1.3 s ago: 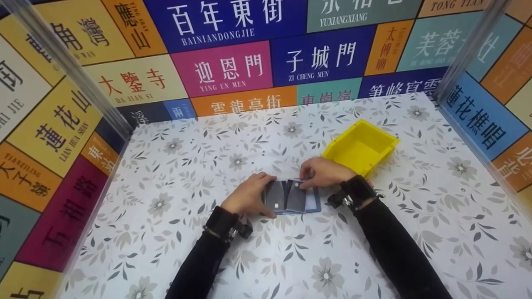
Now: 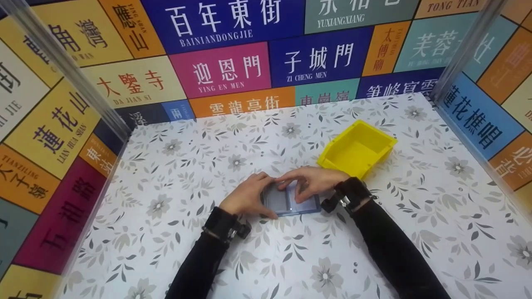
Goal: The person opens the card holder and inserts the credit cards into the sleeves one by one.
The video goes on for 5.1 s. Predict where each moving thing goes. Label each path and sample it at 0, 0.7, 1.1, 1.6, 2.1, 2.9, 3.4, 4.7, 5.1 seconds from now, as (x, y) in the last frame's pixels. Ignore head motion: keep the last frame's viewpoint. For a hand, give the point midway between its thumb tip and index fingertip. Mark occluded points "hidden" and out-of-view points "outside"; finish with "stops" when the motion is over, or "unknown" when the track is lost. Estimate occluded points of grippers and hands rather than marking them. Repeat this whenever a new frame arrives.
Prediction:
left hand: (284, 194) (278, 194) (277, 191) (276, 191) (271, 192) (282, 182) (294, 192) (299, 194) (300, 194)
right hand: (292, 188) (300, 189) (300, 184) (305, 183) (314, 180) (308, 180) (301, 179) (308, 187) (301, 187)

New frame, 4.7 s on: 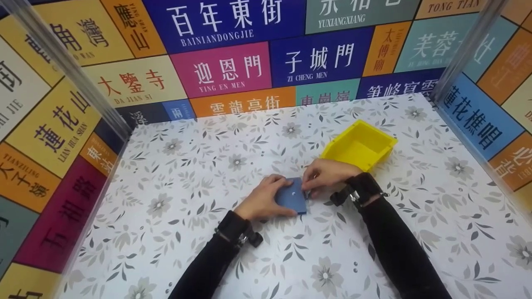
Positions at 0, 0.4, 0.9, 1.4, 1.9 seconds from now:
right hand: (309, 187) (302, 187) (297, 188) (296, 188) unknown

